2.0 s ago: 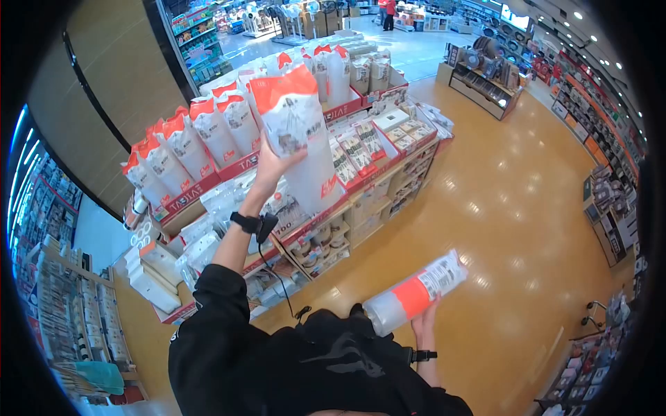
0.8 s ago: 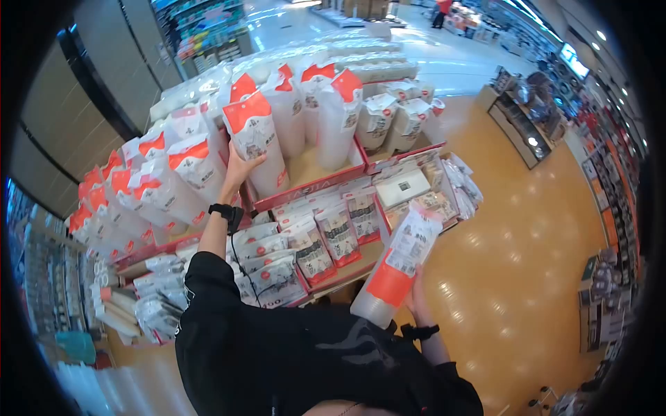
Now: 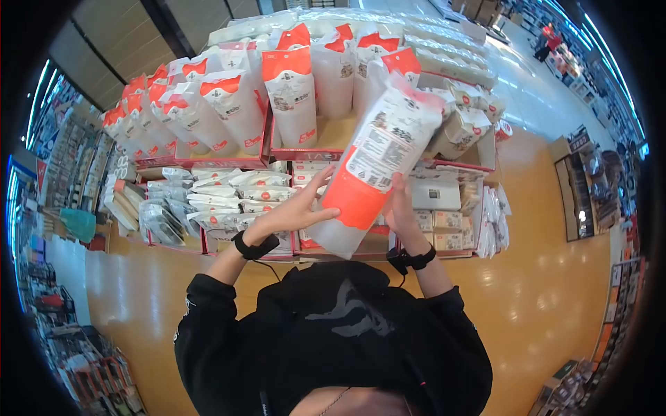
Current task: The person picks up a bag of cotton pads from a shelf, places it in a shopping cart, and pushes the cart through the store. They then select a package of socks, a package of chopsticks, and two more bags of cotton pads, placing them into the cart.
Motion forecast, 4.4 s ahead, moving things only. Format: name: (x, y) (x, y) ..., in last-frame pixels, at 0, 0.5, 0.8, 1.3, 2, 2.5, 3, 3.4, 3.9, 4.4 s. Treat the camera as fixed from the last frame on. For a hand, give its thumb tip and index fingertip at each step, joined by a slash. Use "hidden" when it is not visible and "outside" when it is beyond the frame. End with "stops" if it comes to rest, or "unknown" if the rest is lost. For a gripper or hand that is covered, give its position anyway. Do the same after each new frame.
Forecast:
sleeve of plastic cups with red top: (377, 166) (303, 140) (309, 169) (357, 149) (331, 91) (336, 96) (334, 100) (334, 100) hidden hidden
left hand: (339, 211)/(332, 164) (293, 178)/(305, 143) (276, 189)/(312, 172) (300, 171)/(313, 162) (282, 183)/(294, 180) (273, 158)/(280, 155) (293, 219)/(302, 216) (353, 286)/(357, 284) (383, 282)/(377, 281) (438, 307)/(435, 304)
right hand: (395, 173)/(387, 156) (347, 173)/(354, 120) (331, 178)/(338, 128) (369, 153)/(398, 109) (317, 97)/(363, 69) (325, 113)/(362, 92) (356, 213)/(368, 197) (355, 358)/(354, 357) (384, 371)/(379, 368) (421, 406)/(417, 402)

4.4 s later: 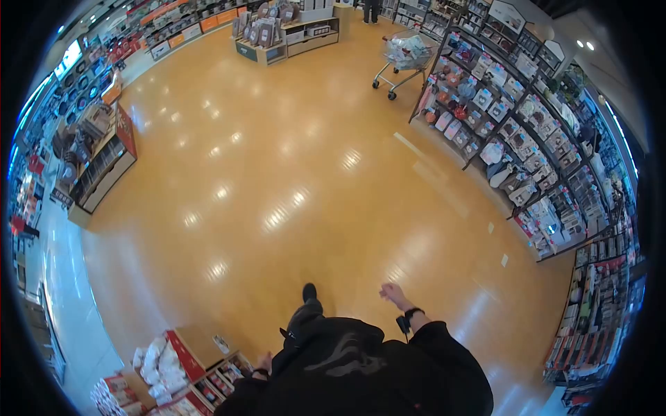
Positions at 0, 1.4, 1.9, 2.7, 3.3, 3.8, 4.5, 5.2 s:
metal shopping cart with red handle: (406, 57) (406, 57) (406, 57) (406, 57) (410, 56) (413, 67) (414, 60) (414, 46)
left hand: (270, 351)/(271, 352) (310, 123)/(311, 128) (341, 63)/(341, 67) (322, 48)/(322, 51) (344, 27)/(344, 30) (357, 24)/(355, 27) (421, 27)/(424, 29) (419, 26)/(421, 31)
right hand: (382, 284)/(380, 286) (385, 122)/(383, 127) (388, 115)/(387, 118) (371, 44)/(375, 43) (388, 31)/(394, 31) (395, 39)/(396, 42) (395, 36)/(397, 40) (420, 24)/(419, 27)

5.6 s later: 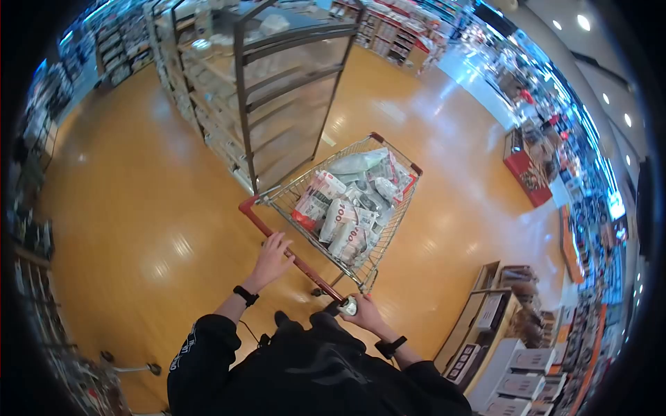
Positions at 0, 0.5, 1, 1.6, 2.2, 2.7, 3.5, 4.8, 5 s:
metal shopping cart with red handle: (343, 213) (358, 205) (376, 189) (395, 172) (408, 155) (413, 133) (412, 101) (387, 49) (388, 41)
left hand: (293, 257)/(289, 241) (297, 257)/(295, 252) (328, 245)/(320, 238) (357, 225)/(346, 221) (388, 201)/(380, 196) (409, 165)/(402, 163) (401, 118)/(396, 117) (396, 61)/(393, 62) (397, 54)/(394, 55)
right hand: (342, 316)/(351, 297) (367, 310)/(375, 289) (398, 273)/(403, 263) (424, 239)/(427, 240) (447, 209)/(448, 208) (455, 174)/(455, 174) (441, 129)/(442, 129) (421, 63)/(422, 63) (421, 54)/(421, 54)

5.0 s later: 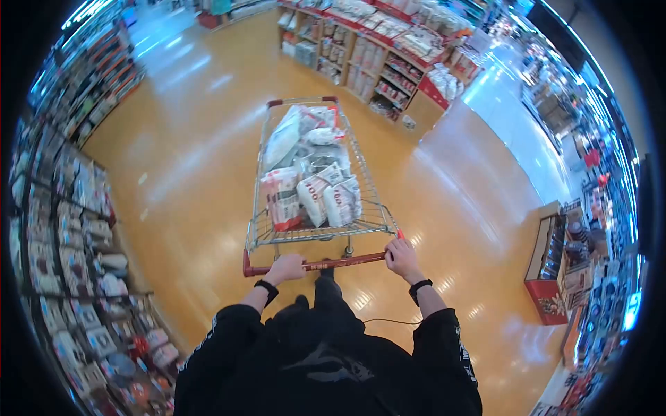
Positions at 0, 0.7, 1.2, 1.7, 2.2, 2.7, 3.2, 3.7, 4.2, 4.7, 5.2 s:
metal shopping cart with red handle: (309, 177) (306, 92) (299, 59) (300, 40) (299, 24) (293, 18) (289, 13) outside stops
left hand: (307, 269)/(302, 265) (309, 156)/(304, 158) (306, 103)/(303, 106) (302, 71)/(299, 74) (297, 54)/(293, 57) (294, 40)/(292, 43) (294, 29)/(293, 33) (280, 2)/(280, 5) outside outside (301, 2)/(302, 3)
right hand: (390, 248)/(391, 247) (370, 132)/(372, 130) (355, 82)/(353, 79) (341, 58)/(341, 55) (330, 40)/(330, 37) (324, 29)/(324, 28) (320, 23)/(320, 21) outside/(302, 4) outside/(302, 3) (306, 1)/(304, 3) (309, 5)/(306, 8)

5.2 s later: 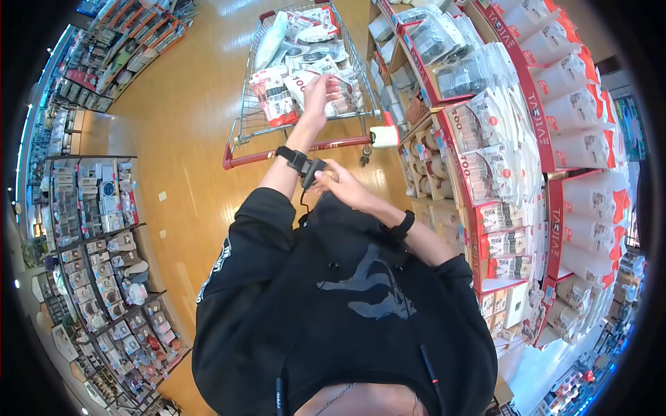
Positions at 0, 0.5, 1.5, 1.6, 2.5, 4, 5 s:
metal shopping cart with red handle: (302, 79) (302, 58) (313, 58) (310, 53) (310, 64) stops
white bag of chopsticks marked 100: (342, 92) (342, 92) (329, 67) (322, 62) (493, 123) (464, 116) (479, 121)
white bag of chopsticks marked 100: (303, 88) (303, 88) (303, 88) (303, 88) (303, 88) (319, 87) (326, 91)
left hand: (325, 75)/(330, 77) (322, 73)/(316, 80) (322, 61)/(321, 59) (313, 56)/(311, 53) (434, 92)/(435, 95) (303, 69)/(297, 72) (315, 75)/(311, 78)
right hand: (320, 172)/(314, 169) (376, 111)/(376, 106) (387, 92)/(386, 93) (387, 89)/(385, 91) (510, 142)/(513, 140) (467, 117)/(480, 111) (473, 135)/(483, 127)

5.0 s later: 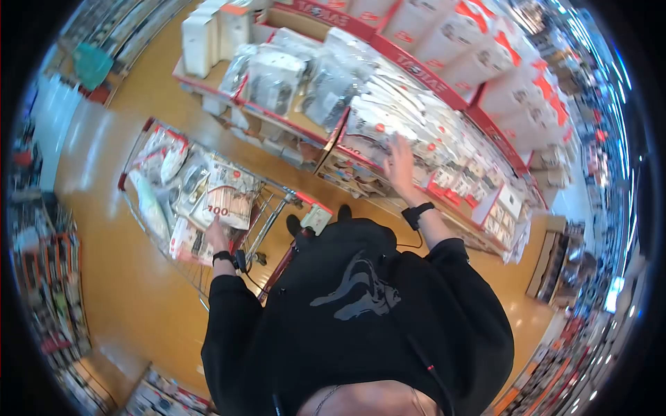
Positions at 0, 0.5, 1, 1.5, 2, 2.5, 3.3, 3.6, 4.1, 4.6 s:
white bag of chopsticks marked 100: (228, 198) (232, 199) (232, 200) (213, 196) (422, 182) (455, 161) (445, 159) (468, 158) (468, 163) (462, 166)
left hand: (217, 214)/(216, 217) (218, 210)/(220, 207) (223, 201)/(222, 203) (196, 218)/(188, 212) (391, 210)/(375, 199) (401, 159)/(399, 165) (421, 162)/(411, 161) (450, 150)/(450, 134) (439, 166)/(448, 153) (437, 159)/(441, 151)
right hand: (387, 157)/(390, 143) (393, 217)/(395, 207) (394, 228)/(394, 221) (363, 200)/(360, 193) (423, 171)/(406, 163) (449, 161)/(448, 148) (441, 171)/(441, 166) (462, 160)/(462, 151) (460, 152)/(461, 144) (448, 141)/(448, 141)

